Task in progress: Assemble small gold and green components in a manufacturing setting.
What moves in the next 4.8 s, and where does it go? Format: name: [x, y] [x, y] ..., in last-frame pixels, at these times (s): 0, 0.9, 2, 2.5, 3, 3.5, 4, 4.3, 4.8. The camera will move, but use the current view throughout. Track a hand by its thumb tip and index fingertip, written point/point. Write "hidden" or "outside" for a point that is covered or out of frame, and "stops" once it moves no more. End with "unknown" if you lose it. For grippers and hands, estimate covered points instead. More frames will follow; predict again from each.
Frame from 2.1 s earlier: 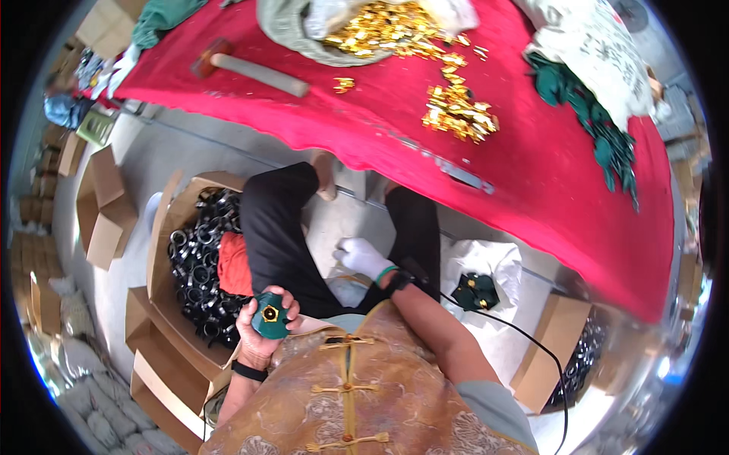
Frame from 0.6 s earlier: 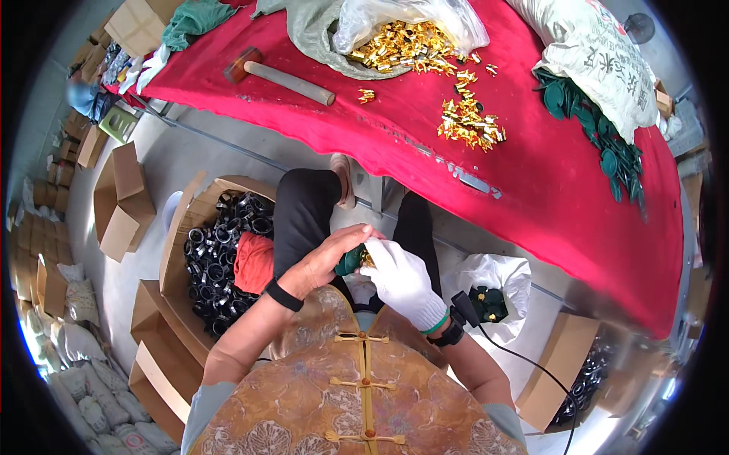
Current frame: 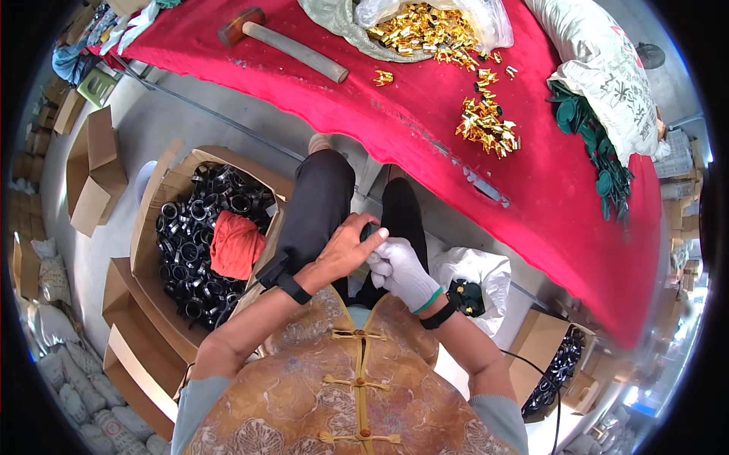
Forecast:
green round lid: [367, 232] [374, 232] [363, 253] [376, 237] [378, 244] [365, 252] [360, 251] [361, 254] [374, 237]
left hand: [382, 228]/[374, 221] [388, 228]/[389, 224] [372, 215]/[392, 233] [380, 223]/[388, 229] [392, 247]/[391, 228] [379, 221]/[391, 231] [370, 212]/[386, 226] [375, 217]/[391, 242] [388, 234]/[384, 231]
right hand: [375, 240]/[375, 252] [388, 232]/[380, 250] [371, 262]/[378, 238] [378, 246]/[381, 241] [387, 248]/[384, 257] [370, 254]/[376, 239] [370, 256]/[379, 232] [372, 261]/[377, 241] [377, 253]/[372, 257]

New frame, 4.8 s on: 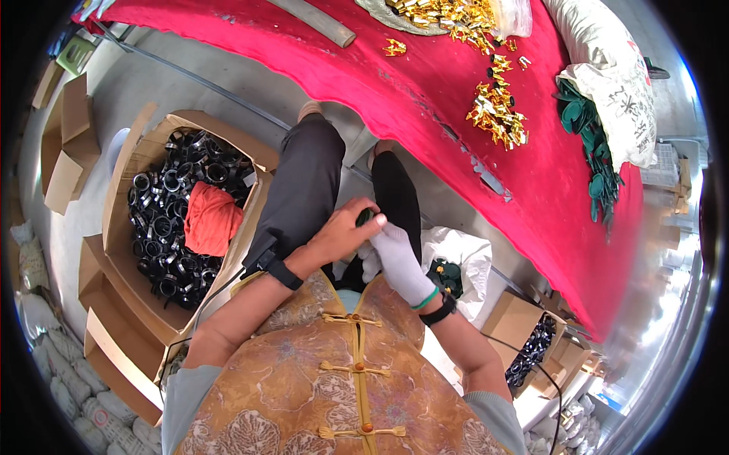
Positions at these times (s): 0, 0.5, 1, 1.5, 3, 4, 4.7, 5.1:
green round lid: [363, 217] [356, 214] [349, 238] [363, 217] [345, 207] [349, 213] [364, 190] [370, 194]
small gold knob: hidden hidden hidden hidden hidden hidden [509, 151] [539, 172]
left hand: [380, 215]/[374, 210] [372, 207]/[368, 214] [365, 194]/[374, 214] [380, 215]/[366, 206] [361, 201]/[357, 203] [347, 186]/[371, 187] [371, 166]/[390, 170] [379, 165]/[397, 170]
right hand: [367, 235]/[361, 238] [360, 228]/[366, 226] [360, 244]/[370, 225] [368, 229]/[362, 237] [362, 213]/[358, 237] [528, 155]/[533, 148] [510, 165]/[520, 147] [535, 178]/[539, 168]

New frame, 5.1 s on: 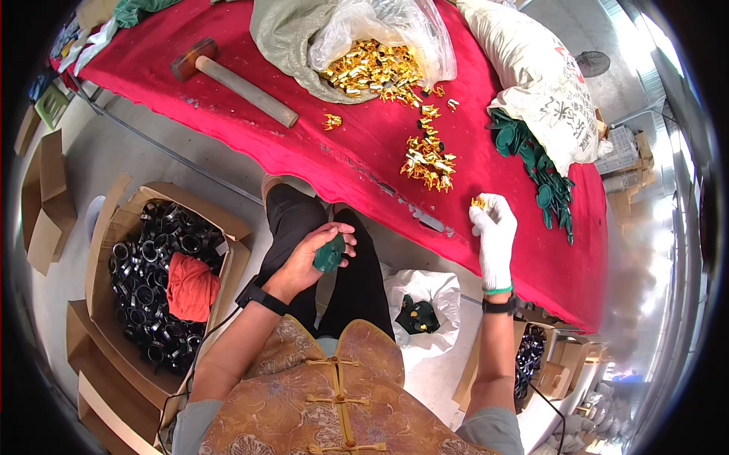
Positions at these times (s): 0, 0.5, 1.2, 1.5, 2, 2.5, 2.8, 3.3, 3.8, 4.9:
green round lid: [329, 253] [330, 259] [333, 252] [338, 262] [342, 261] [345, 252] [339, 247] [341, 250] [327, 264] hidden
small gold knob: [478, 204] [345, 251] [347, 261] [350, 257] [351, 263] hidden hidden hidden [337, 255] hidden
left hand: [333, 226]/[350, 228] [333, 227]/[351, 222] [351, 252]/[356, 229] [348, 236]/[358, 232] [334, 227]/[359, 239] [359, 250]/[354, 246] [353, 243]/[354, 245] [356, 250]/[352, 245] [330, 229]/[347, 236] [343, 236]/[350, 235]
right hand: [475, 210]/[478, 201] [341, 264]/[343, 244] [346, 268]/[350, 238] [348, 265]/[356, 236] [349, 270]/[352, 254] [347, 263]/[343, 265] [348, 261]/[347, 265] [349, 253]/[343, 267] [330, 265]/[339, 254] [336, 265]/[342, 243]

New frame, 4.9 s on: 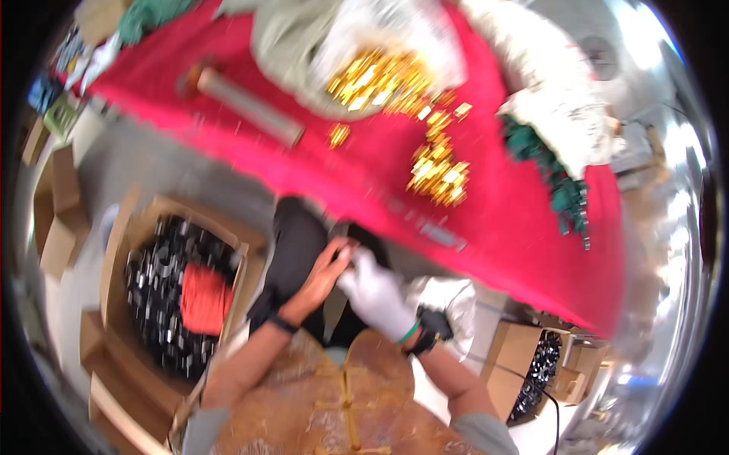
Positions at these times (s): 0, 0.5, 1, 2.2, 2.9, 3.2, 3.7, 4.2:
green round lid: hidden [320, 290] [327, 311] hidden [415, 308] [397, 312] [393, 322] [375, 309]
small gold knob: hidden hidden hidden hidden [414, 321] [406, 320] [393, 317] [382, 315]
white sack of assembled lids: [444, 311] [444, 311] [444, 311] [444, 311] [444, 311] [444, 311] [444, 311] [438, 326]
left hand: [349, 252]/[356, 249] [326, 267]/[336, 273] [324, 274]/[353, 284] [340, 286]/[365, 290] [418, 280]/[429, 292] [410, 320]/[406, 302] [409, 297]/[404, 302] [385, 282]/[387, 287]
right hand: [342, 281]/[347, 260] [328, 303]/[335, 288] [325, 344]/[337, 300] [346, 373]/[361, 336] [407, 336]/[421, 318] [398, 322]/[396, 338] [385, 329]/[397, 322] [447, 327]/[473, 315]

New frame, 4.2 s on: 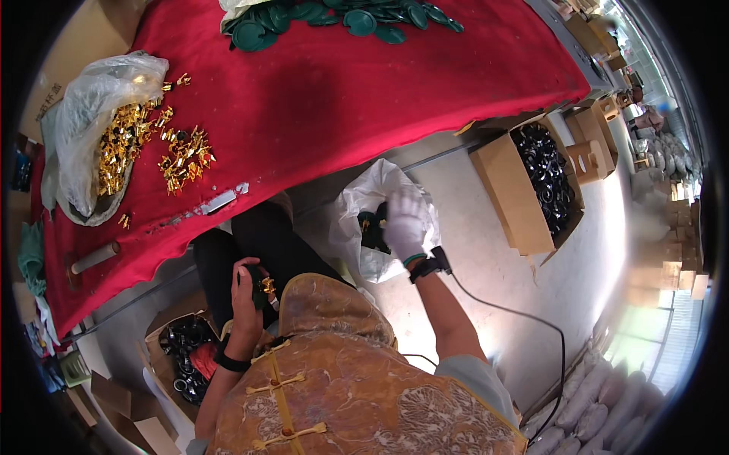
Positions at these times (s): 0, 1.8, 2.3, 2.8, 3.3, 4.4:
green round lid: [256, 287] [271, 291] [271, 293] [269, 289] [245, 314] [224, 335]
small gold knob: [268, 286] [280, 292] [280, 293] [279, 287] hidden hidden
white sack of assembled lids: [384, 222] [430, 219] [401, 218] [403, 225] stops
left hand: [237, 264]/[255, 259] [258, 267]/[276, 268] [255, 269]/[273, 268] [246, 264]/[273, 262] [223, 302]/[248, 291] [247, 349]/[217, 305]
right hand: [389, 218]/[398, 189] [403, 237]/[400, 228] [345, 245]/[355, 225] [387, 239]/[390, 221] [265, 327]/[262, 314] [234, 335]/[240, 334]

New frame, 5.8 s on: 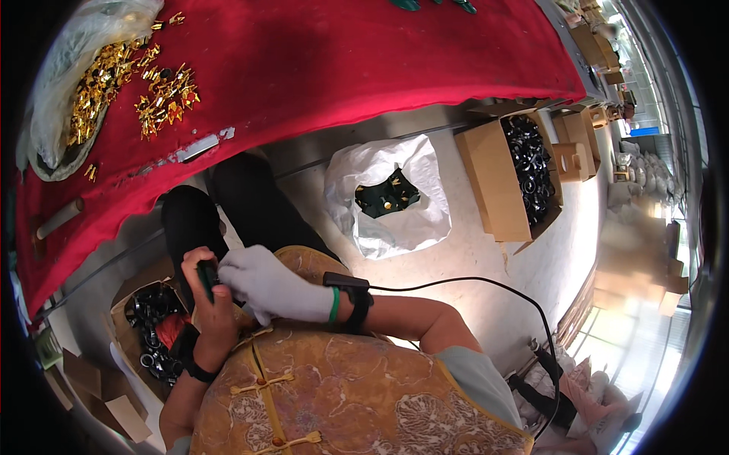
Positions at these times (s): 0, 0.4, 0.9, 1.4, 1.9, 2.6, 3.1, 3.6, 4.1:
green round lid: [207, 279] [222, 275] [221, 289] [215, 284] [228, 272] [225, 276] [229, 259] [220, 277] [226, 310]
small gold knob: hidden hidden hidden hidden hidden hidden [237, 265] [241, 282] [232, 293]
left hand: [217, 284]/[211, 253] [199, 249]/[229, 250] [232, 295]/[218, 264] [190, 271]/[216, 261] [243, 275]/[236, 251] [206, 267]/[225, 250] [211, 254]/[230, 234] [210, 292]/[229, 253] [246, 333]/[223, 276]
right hand: [222, 287]/[239, 296] [233, 290]/[240, 276] [230, 277]/[240, 294] [229, 301]/[231, 286] [237, 280]/[245, 280] [234, 293]/[237, 278] [243, 272]/[245, 266] [248, 290]/[238, 271] [235, 298]/[243, 300]

